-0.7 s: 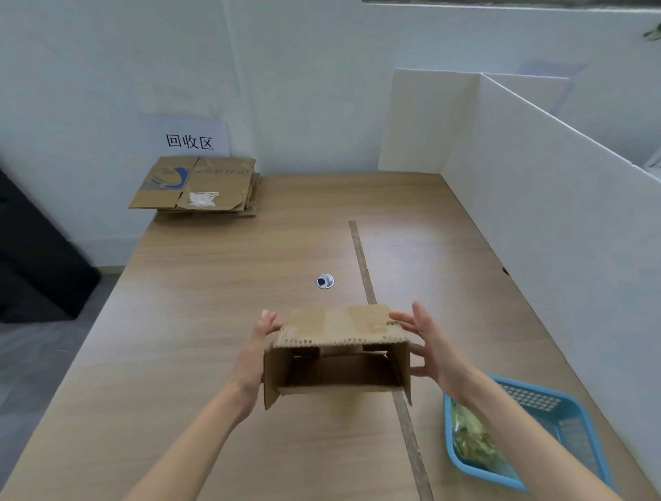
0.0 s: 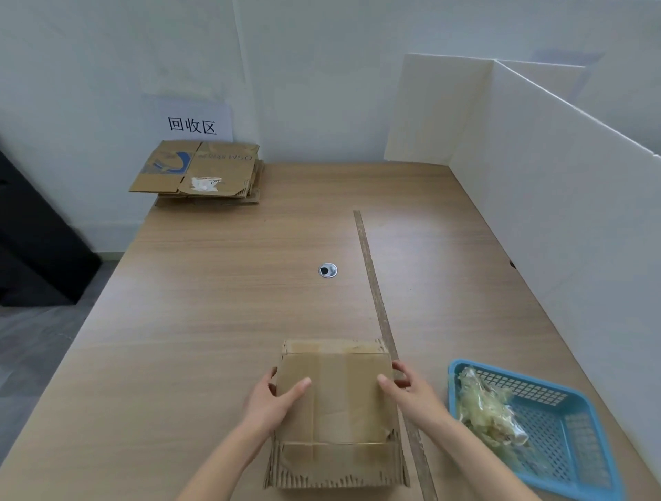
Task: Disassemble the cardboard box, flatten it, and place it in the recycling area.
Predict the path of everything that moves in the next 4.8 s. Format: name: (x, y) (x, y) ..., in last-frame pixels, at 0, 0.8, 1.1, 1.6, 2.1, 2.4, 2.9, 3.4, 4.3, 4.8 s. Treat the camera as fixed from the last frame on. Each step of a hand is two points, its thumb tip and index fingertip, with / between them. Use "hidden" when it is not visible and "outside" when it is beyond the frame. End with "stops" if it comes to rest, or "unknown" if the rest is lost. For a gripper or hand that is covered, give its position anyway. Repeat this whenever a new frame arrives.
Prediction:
small brown cardboard box: (337, 413) (355, 344) (343, 350) (357, 326) (345, 379) (335, 391) (339, 388) (335, 386) (264, 371) outside
left hand: (314, 382)/(283, 369) (335, 359)/(307, 294) (325, 337)/(297, 308) (303, 319)/(314, 296) (338, 452)/(342, 423) (341, 446)/(331, 423) (343, 413)/(328, 375) (321, 414)/(284, 379) (226, 415)/(162, 348) outside
right hand: (378, 376)/(389, 361) (422, 300)/(402, 322) (394, 361)/(390, 304) (417, 297)/(424, 264) (411, 359)/(419, 355) (401, 398)/(408, 356) (354, 384)/(360, 350) (366, 380)/(378, 345) (303, 379)/(331, 322) outside

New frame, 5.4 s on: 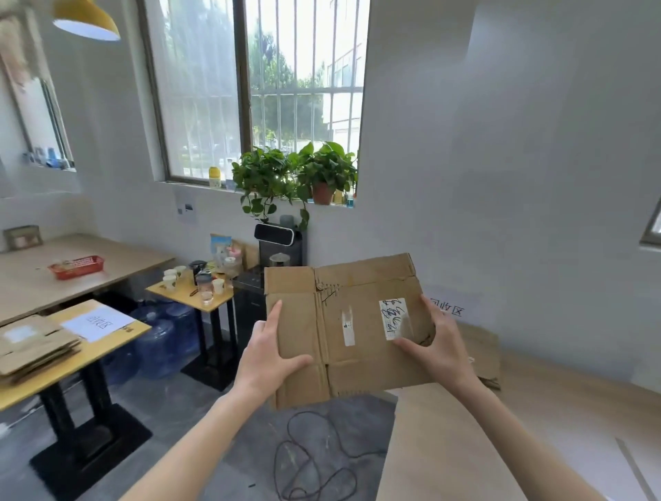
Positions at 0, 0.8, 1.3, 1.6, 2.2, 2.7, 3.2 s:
small brown cardboard box: (349, 330) (348, 272) (388, 281) (406, 297) (436, 321) (448, 334) (448, 331)
left hand: (313, 355)/(276, 298) (317, 284)/(304, 246) (360, 281)/(356, 253) (378, 294)/(378, 268) (415, 317)/(413, 299) (430, 332)/(422, 316) (431, 327)/(424, 316)
right hand: (394, 339)/(423, 296) (375, 280)/(401, 262) (413, 295)/(441, 278) (429, 314)/(459, 301) (454, 332)/(477, 331) (473, 343)/(490, 341) (475, 339)/(489, 340)

